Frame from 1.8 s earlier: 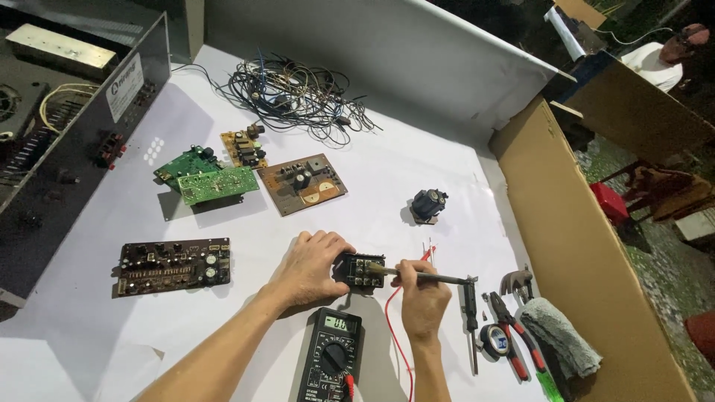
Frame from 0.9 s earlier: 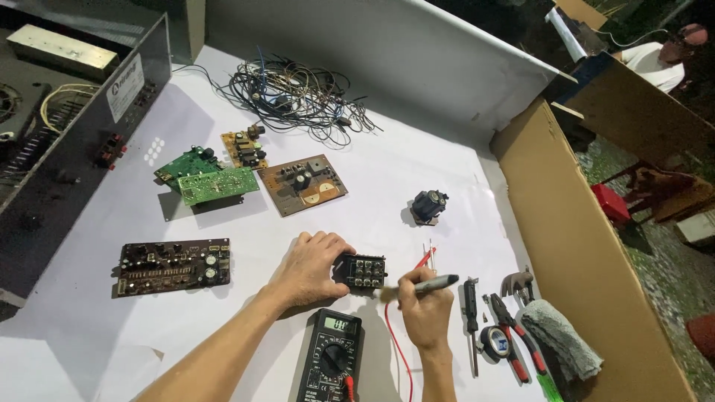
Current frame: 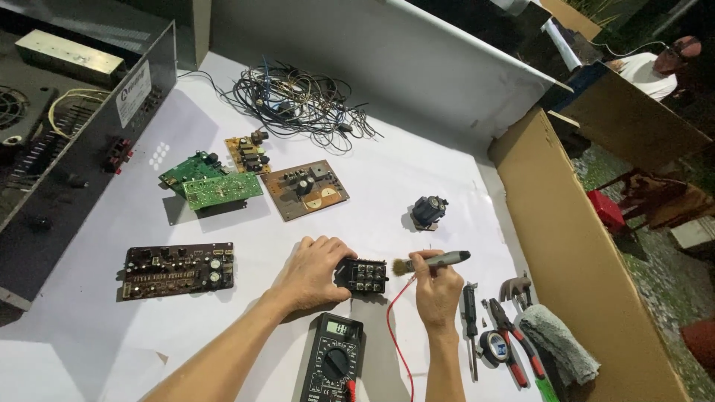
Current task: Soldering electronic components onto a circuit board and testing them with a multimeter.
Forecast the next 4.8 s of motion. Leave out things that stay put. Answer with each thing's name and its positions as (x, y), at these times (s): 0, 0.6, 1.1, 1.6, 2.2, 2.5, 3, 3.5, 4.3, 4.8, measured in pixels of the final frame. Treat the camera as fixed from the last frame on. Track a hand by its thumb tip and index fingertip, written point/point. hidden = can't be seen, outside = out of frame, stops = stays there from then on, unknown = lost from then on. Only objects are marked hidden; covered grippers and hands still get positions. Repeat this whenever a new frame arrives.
small paintbrush: (431, 261) (430, 263) (387, 281) (385, 281) (388, 280) (384, 290) (391, 290) (389, 289) (426, 276) (426, 274)
right hand: (417, 255)/(413, 260) (418, 256)/(412, 259) (373, 276)/(370, 281) (374, 277)/(370, 284) (377, 269)/(374, 275) (372, 283)/(368, 291) (380, 277)/(377, 285) (375, 279)/(372, 287) (414, 266)/(409, 273) (413, 262)/(411, 275)

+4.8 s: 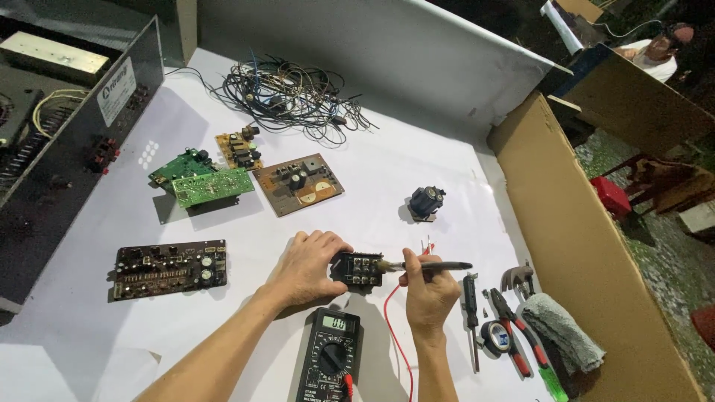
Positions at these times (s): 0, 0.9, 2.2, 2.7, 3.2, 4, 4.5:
small paintbrush: (422, 266) (396, 273) (392, 274) (433, 294) (403, 289) (427, 267) hidden
red multimeter probe: (427, 250) (427, 250) (427, 250) (427, 250) (427, 250) (427, 250) (442, 255)
right hand: (408, 253)/(407, 267) (382, 262)/(377, 263) (377, 266)/(371, 276) (423, 278)/(425, 280) (453, 275)/(453, 277) (423, 277)/(425, 266) (432, 274)/(425, 262)

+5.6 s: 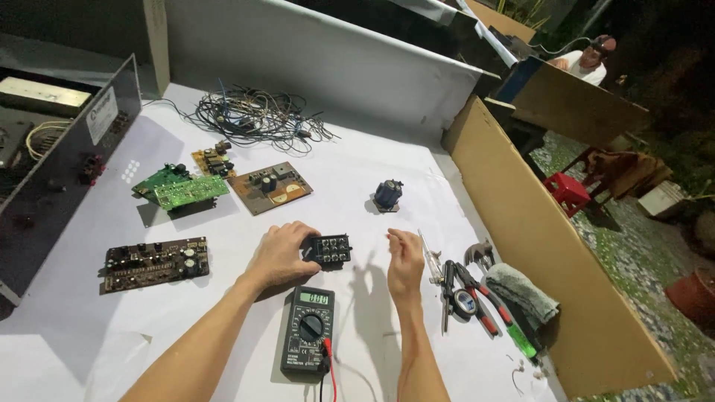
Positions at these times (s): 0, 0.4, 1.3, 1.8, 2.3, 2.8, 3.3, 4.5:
red multimeter probe: (393, 237) (377, 246) (375, 243) (373, 246) (358, 248) (365, 249) (355, 251) (377, 248)
right hand: (393, 236)/(387, 233) (395, 240)/(380, 243) (371, 240)/(365, 242) (368, 243)/(362, 243) (353, 249)/(349, 246) (360, 247)/(354, 249) (353, 251)/(348, 252) (380, 243)/(374, 248)

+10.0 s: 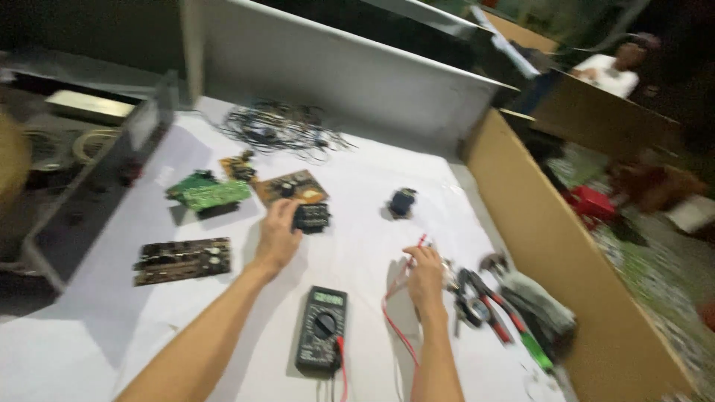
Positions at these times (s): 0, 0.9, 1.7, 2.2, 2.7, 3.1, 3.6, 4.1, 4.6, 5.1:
red multimeter probe: (418, 248) (422, 266) stops
light green circuit board with yellow component side: (216, 195) (216, 195) (216, 195) (216, 195) (216, 195) (216, 195) (216, 195) (233, 191) (267, 216) (352, 251)
left hand: (296, 231)/(298, 201) (298, 288)/(295, 266) (307, 282)/(304, 263) (309, 282)/(306, 265) (309, 283)/(305, 264) (309, 283)/(306, 263) (309, 286)/(304, 267) (212, 207)/(229, 181) (280, 205)/(283, 209) (350, 255)/(347, 249)
right hand: (417, 263)/(402, 251) (393, 301)/(393, 289) (393, 305)/(393, 293) (392, 308)/(395, 294) (392, 308)/(393, 294) (392, 307)/(393, 294) (394, 303)/(394, 294) (395, 305)/(393, 295) (390, 306)/(391, 295) (377, 264)/(387, 246)

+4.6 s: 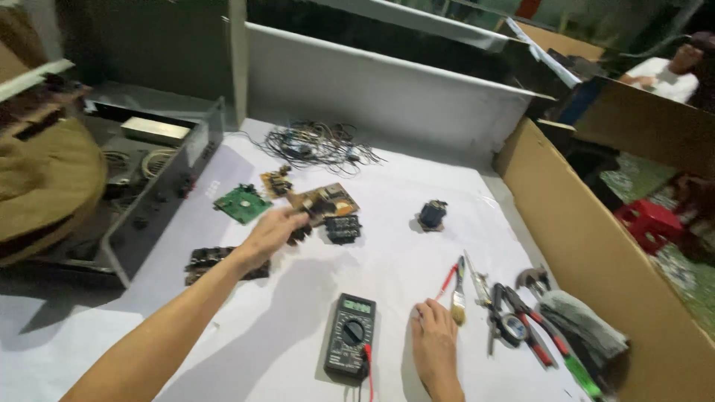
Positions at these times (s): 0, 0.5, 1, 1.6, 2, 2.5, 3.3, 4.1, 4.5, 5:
small paintbrush: (459, 291) (459, 291) (459, 291) (459, 291) (459, 291) (457, 284) (447, 272) (418, 276) (419, 278) (388, 265)
light green circuit board with yellow component side: (295, 227) (375, 261) (379, 276) (381, 281) (376, 272) (373, 268) (375, 268) (371, 265) stops
left hand: (306, 216)/(310, 220) (372, 265)/(371, 260) (360, 273)/(362, 261) (363, 295)/(370, 264) (364, 272)/(363, 263) (359, 266)/(359, 246) (361, 267)/(362, 249) (360, 262)/(363, 243) (352, 260)/(360, 238) (349, 260)/(360, 238)
right hand: (415, 319)/(416, 308) (400, 275)/(410, 257) (402, 272)/(400, 270) (404, 276)/(401, 276) (406, 276)/(399, 283) (450, 293)/(461, 292) (455, 262)/(433, 265) (409, 271)/(403, 266) (410, 274)/(404, 270) (375, 261)/(372, 255)

